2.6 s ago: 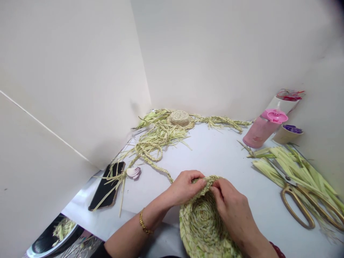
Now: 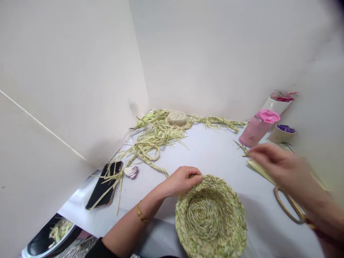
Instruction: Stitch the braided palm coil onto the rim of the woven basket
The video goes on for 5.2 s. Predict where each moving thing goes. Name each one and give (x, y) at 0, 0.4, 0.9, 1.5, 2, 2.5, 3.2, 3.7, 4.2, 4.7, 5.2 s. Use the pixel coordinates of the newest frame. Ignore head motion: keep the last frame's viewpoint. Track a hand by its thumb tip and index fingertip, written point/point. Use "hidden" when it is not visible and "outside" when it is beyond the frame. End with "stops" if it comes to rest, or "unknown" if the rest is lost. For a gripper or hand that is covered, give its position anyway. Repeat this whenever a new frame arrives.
left hand: (202, 179)/(203, 185) (204, 180)/(205, 185) (205, 180)/(204, 185) (205, 180)/(208, 185) (212, 181)/(207, 189) (210, 178)/(208, 185) (199, 182)/(199, 190) (196, 178)/(200, 183) stops

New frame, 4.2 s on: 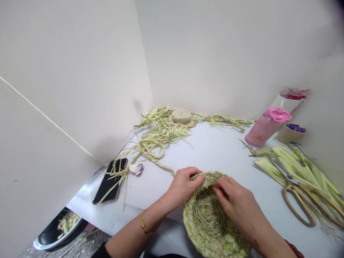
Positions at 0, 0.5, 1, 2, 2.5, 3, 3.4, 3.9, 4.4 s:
right hand: (218, 188)/(218, 195) (214, 186)/(215, 194) (217, 188)/(218, 196) (212, 186)/(214, 193) (213, 186)/(214, 194) (212, 187)/(214, 194) (212, 184)/(213, 191) (215, 186)/(209, 189) (212, 186)/(212, 190)

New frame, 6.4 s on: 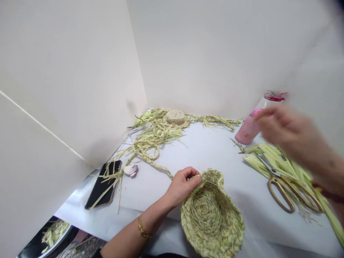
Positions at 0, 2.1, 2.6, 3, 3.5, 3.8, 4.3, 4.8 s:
woven palm basket: (212, 214) (214, 216) (215, 220) (216, 222) (216, 221) stops
long braided palm cord: (156, 166) (157, 165) (160, 165) stops
left hand: (202, 179)/(201, 182) (205, 182)/(206, 183) (214, 177)/(211, 180) (214, 179)/(215, 182) (216, 181)/(216, 182) (216, 179)/(215, 181) (212, 178)/(213, 181) (203, 185)/(204, 187)
right hand: (258, 126)/(255, 129) (262, 157)/(259, 160) (222, 185)/(226, 189) (225, 190)/(227, 195) stops

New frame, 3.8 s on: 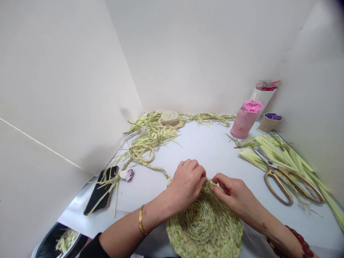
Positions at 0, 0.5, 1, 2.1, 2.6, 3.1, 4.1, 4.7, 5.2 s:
woven palm basket: (204, 219) (204, 220) (205, 217) (202, 218) (203, 219) (202, 221) (196, 186) stops
left hand: (203, 177)/(204, 179) (199, 177)/(200, 180) (189, 184)/(190, 186) (192, 178)/(193, 185) (192, 180)/(193, 187) (184, 191)/(180, 190) (180, 197)/(181, 197) (180, 197)/(177, 189) (194, 211)/(192, 205)
right hand: (213, 187)/(215, 191) (216, 190)/(218, 195) (216, 187)/(218, 192) (207, 157)/(215, 161) (208, 154)/(213, 159) (215, 186)/(214, 195) (218, 184)/(221, 188) (221, 198)/(230, 201) (217, 199)/(226, 203)

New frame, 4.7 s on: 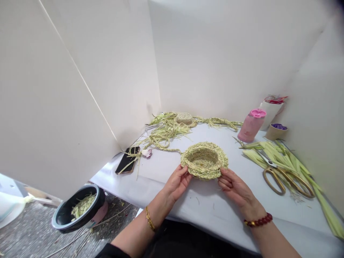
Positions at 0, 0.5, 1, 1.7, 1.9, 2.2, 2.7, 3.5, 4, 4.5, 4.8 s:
left hand: (190, 167)/(188, 163) (200, 174)/(198, 173) (195, 173)/(194, 172) (189, 167)/(189, 174) (186, 168)/(186, 173) (179, 158)/(182, 169) (190, 144)/(183, 150) (202, 141)/(195, 147) (199, 139)/(192, 146) (202, 138)/(202, 143) (201, 138)/(196, 143)
right hand: (221, 170)/(229, 176) (218, 170)/(225, 177) (216, 171)/(223, 180) (216, 174)/(223, 184) (218, 172)/(224, 183) (232, 170)/(231, 177) (208, 146)/(211, 154) (206, 146)/(212, 153) stops

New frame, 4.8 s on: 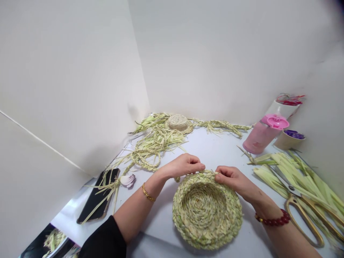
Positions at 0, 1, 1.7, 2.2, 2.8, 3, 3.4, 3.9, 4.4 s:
left hand: (206, 168)/(197, 173) (194, 174)/(197, 179) (196, 174)/(199, 177) (197, 174)/(199, 177) (197, 176)/(197, 180) (197, 176)/(198, 180) (196, 176)/(197, 180) (196, 178)/(198, 184) (196, 176)/(200, 178)
right hand: (214, 177)/(221, 183) (232, 163)/(226, 161) (212, 177)/(212, 182) (207, 183)/(210, 190) (205, 182)/(208, 189) (203, 180)/(206, 188) (206, 184)/(210, 193) (205, 182)/(209, 191) (205, 180)/(208, 188)

